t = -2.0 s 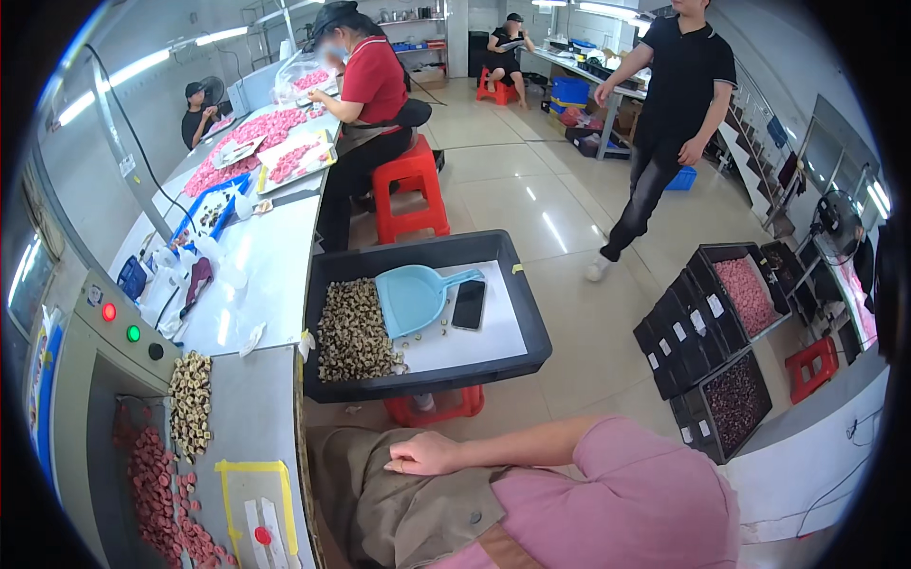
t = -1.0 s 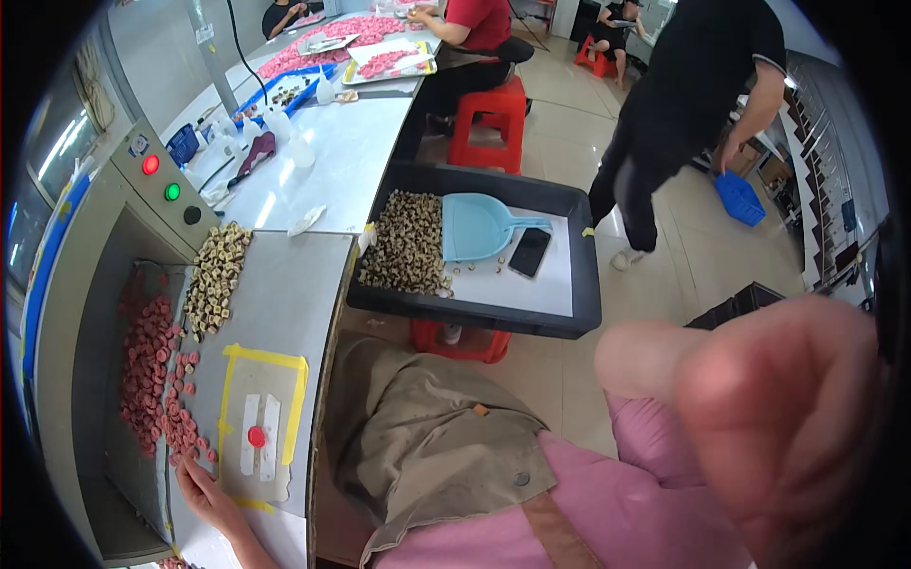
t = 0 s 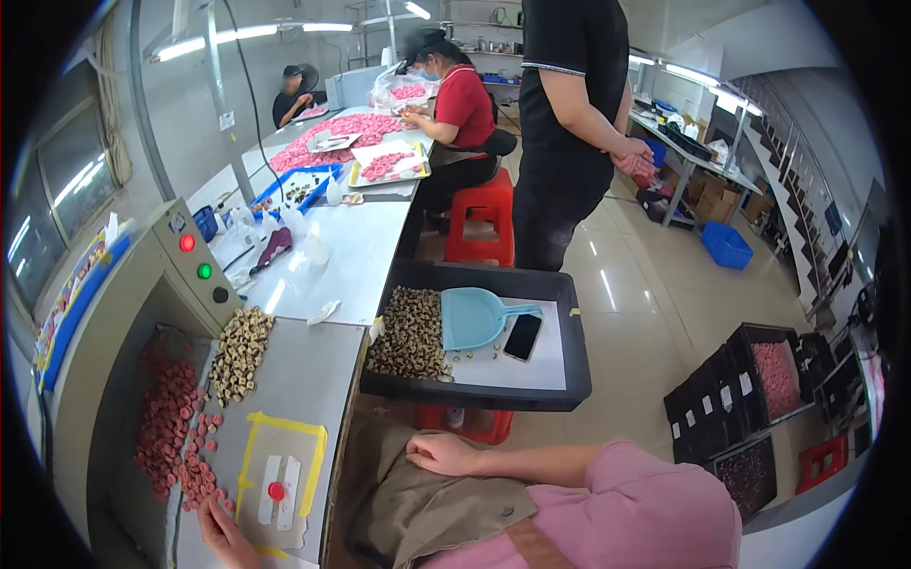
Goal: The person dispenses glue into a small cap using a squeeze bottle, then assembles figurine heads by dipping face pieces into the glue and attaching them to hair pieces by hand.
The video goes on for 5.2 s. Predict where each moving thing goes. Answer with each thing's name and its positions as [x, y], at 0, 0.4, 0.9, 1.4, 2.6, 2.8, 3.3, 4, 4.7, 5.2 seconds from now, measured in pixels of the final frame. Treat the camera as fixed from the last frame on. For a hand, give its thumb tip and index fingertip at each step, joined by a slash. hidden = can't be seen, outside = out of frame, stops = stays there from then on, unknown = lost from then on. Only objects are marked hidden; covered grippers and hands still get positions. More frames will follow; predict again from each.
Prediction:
left hand: [210, 503]/[213, 493] [211, 500]/[212, 491] [208, 490]/[207, 483] [215, 491]/[216, 486] [226, 492]/[218, 488] [214, 494]/[214, 488] [217, 491]/[216, 486] stops
right hand: [411, 458]/[415, 452] [407, 454]/[411, 448] [402, 447]/[407, 442] [401, 449]/[405, 444] [408, 454]/[413, 448] [408, 455]/[413, 449] [405, 456]/[409, 450] [496, 146]/[507, 153] [435, 326]/[430, 327] [403, 360]/[397, 362]

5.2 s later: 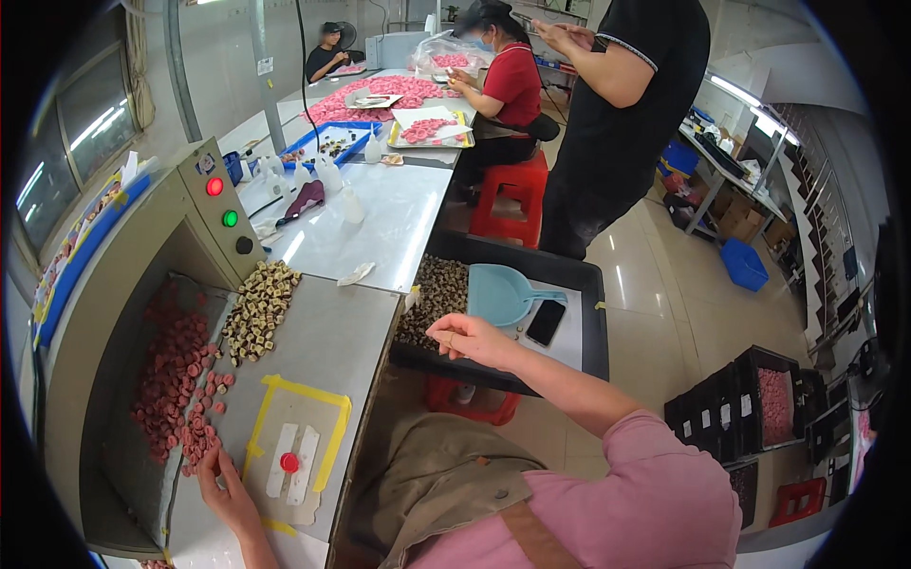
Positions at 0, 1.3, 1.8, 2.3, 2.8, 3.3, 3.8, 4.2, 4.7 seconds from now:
cream and brown face piece: hidden hidden hidden [266, 354] [305, 350] [308, 364] [319, 365] [318, 379] [291, 421]
left hand: [220, 457]/[217, 448] [745, 464]/[752, 508] [258, 544]/[244, 528] [232, 484]/[222, 470] [236, 478]/[231, 467] [220, 485]/[212, 475] [198, 505]/[188, 485] [252, 531]/[246, 505] [269, 514]/[255, 501]
right hand: [435, 335]/[428, 336] [464, 373]/[454, 375] [365, 304]/[359, 301] [272, 363]/[266, 352] [312, 359]/[303, 354] [314, 373]/[306, 365] [323, 368]/[316, 361] [323, 376]/[316, 370] [302, 421]/[290, 413]

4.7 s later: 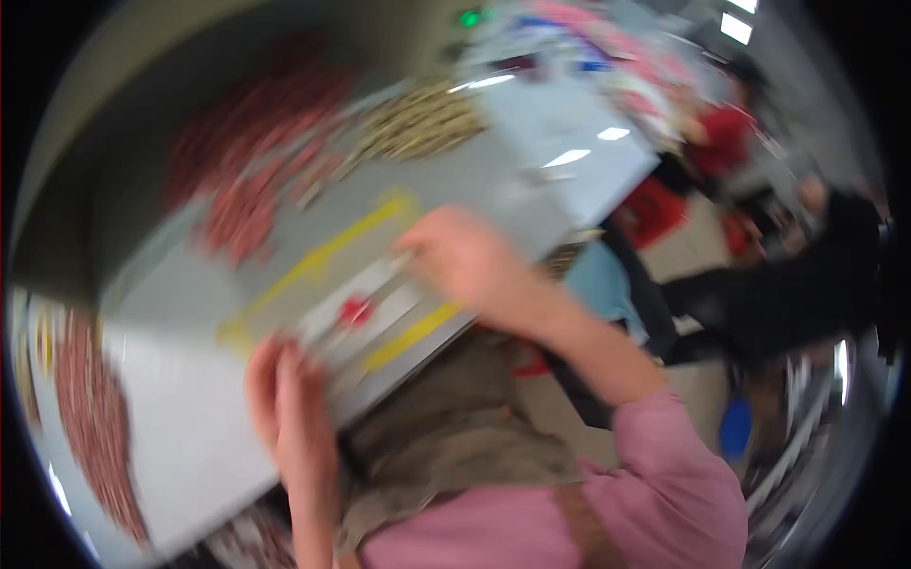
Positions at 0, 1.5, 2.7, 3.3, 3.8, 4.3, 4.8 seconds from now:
cream and brown face piece: [403, 257] [479, 211] [467, 219] [468, 217] [459, 220] [449, 224] [391, 320]
left hand: [282, 363]/[268, 332] [510, 329]/[501, 305] [537, 353]/[543, 341] [526, 419]/[536, 413] [507, 442]/[510, 420] [362, 433]/[355, 403] [279, 403]/[269, 363]
right hand: [418, 268]/[410, 248] [477, 225]/[486, 214] [465, 232]/[473, 218] [468, 231]/[473, 221] [462, 229]/[463, 224] [453, 231]/[452, 222] [416, 311]/[396, 300]

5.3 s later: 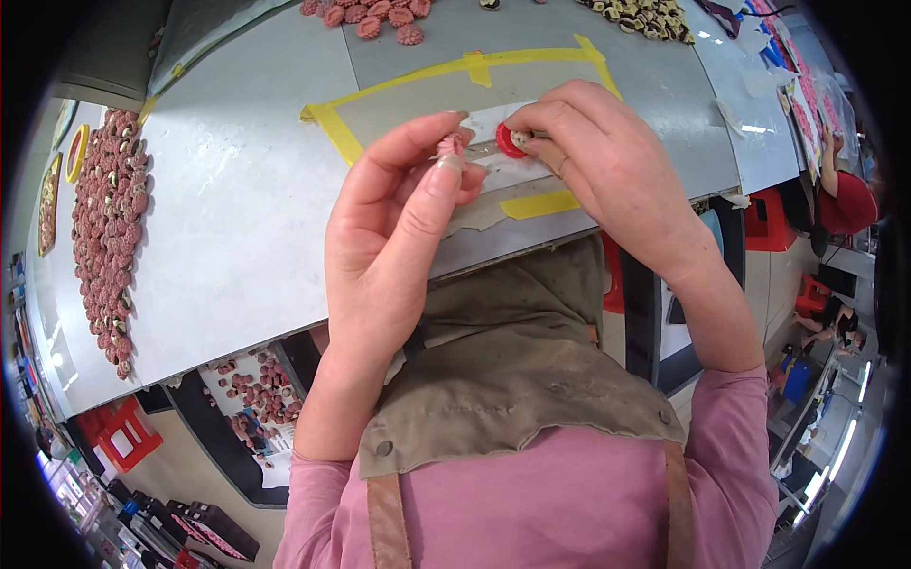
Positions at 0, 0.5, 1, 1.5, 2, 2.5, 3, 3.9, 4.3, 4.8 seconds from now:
pink hair piece: [450, 147] [474, 137] [504, 150] [517, 182] [285, 118] [135, 116] hidden hidden hidden hidden
cream and brown face piece: [520, 138] [532, 124] [528, 155] [527, 183] hidden hidden hidden hidden hidden hidden
pink hair piece: hidden hidden hidden hidden hidden [401, 22] [452, 38] [555, 88] [564, 87] [526, 116]
cream and brown face piece: hidden hidden hidden hidden hidden [507, 0] [623, 106] [667, 91] [626, 97] [570, 110]
left hand: [445, 168]/[448, 115] [463, 152]/[466, 115] [495, 166]/[481, 112] [531, 209]/[493, 115] [157, 143]/[147, 136] [404, 41]/[395, 22] [334, 18]/outside [536, 88]/[534, 58] [555, 90]/[546, 57] [500, 115]/[511, 82]
right hand: [540, 145]/[532, 122] [550, 133]/[525, 109] [535, 168]/[537, 115] [523, 190]/[523, 153] [637, 163]/[636, 131] [521, 10]/outside [632, 122]/[628, 102] [678, 98]/[673, 86] [649, 108]/[638, 86] [591, 119]/[581, 101]

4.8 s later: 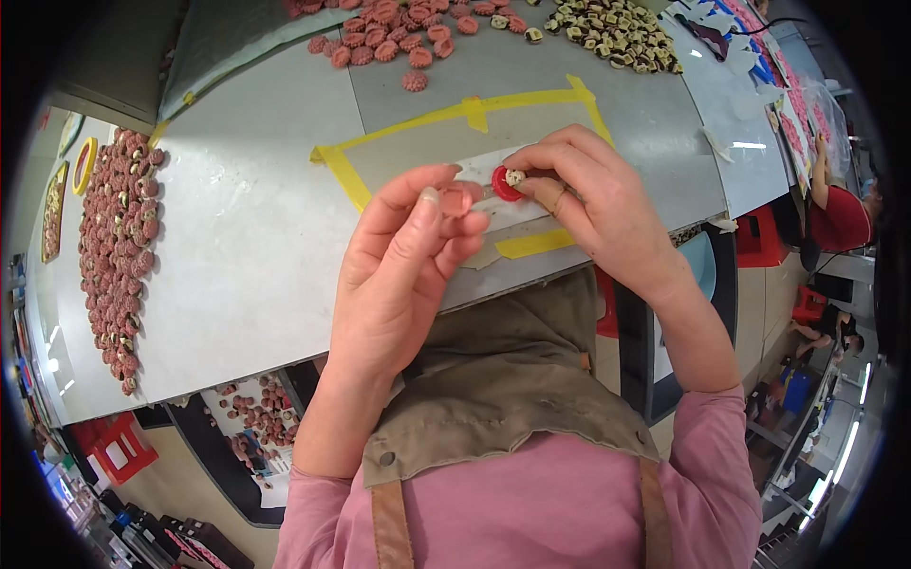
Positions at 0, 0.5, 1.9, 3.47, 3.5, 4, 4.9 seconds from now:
pink hair piece: [455, 201] [479, 186] [351, 185] hidden hidden hidden hidden
cream and brown face piece: [515, 178] [506, 185] [359, 188] hidden hidden hidden hidden
pink hair piece: hidden hidden hidden [440, 176] [438, 177] [426, 177] [442, 196]
cream and brown face piece: hidden hidden hidden [558, 121] [560, 121] [552, 122] [501, 169]
left hand: [425, 206]/[445, 162] [458, 197]/[460, 161] [357, 212]/[357, 166] [404, 178]/[437, 144] [401, 179]/[434, 145] [410, 191]/[429, 144] [426, 212]/[432, 162]
right hand: [538, 185]/[527, 167] [532, 193]/[518, 164] [573, 217]/[574, 195] [573, 128]/[568, 108] [574, 129]/[568, 108] [569, 126]/[564, 111] [518, 175]/[511, 157]

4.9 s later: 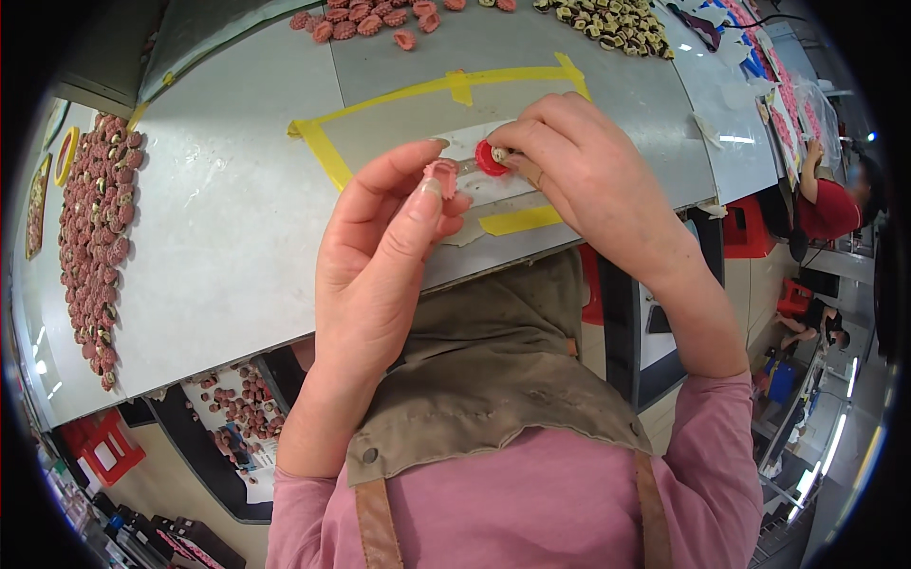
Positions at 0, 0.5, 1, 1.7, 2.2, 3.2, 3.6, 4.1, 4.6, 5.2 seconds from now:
pink hair piece: [441, 178] [479, 172] [501, 204] [253, 136] hidden hidden hidden hidden hidden hidden
cream and brown face piece: [501, 154] [509, 170] [511, 204] [261, 136] hidden hidden hidden hidden hidden hidden
pink hair piece: hidden hidden hidden hidden [407, 35] [432, 176] [445, 179] [471, 172] [503, 208] [284, 138]
cream and brown face piece: outside outside outside outside [492, 17] [540, 111] [489, 154] [490, 174] [525, 212] [295, 137]
left hand: [424, 194]/[431, 142] [463, 184]/[466, 149] [486, 216]/[434, 128] [252, 145]/[247, 124] [397, 51]/[396, 18] [395, 176]/[426, 139] [429, 189]/[443, 148] [465, 194]/[466, 154] [494, 217]/[462, 143] [284, 155]/[277, 119]
right hand: [519, 161]/[513, 141] [527, 175]/[506, 152] [500, 233]/[505, 174] [587, 107]/[580, 78] [501, 29]/[498, 11] [564, 123]/[557, 104] [509, 165]/[507, 142] [510, 187]/[497, 161] [494, 236]/[499, 191] [605, 157]/[603, 130]

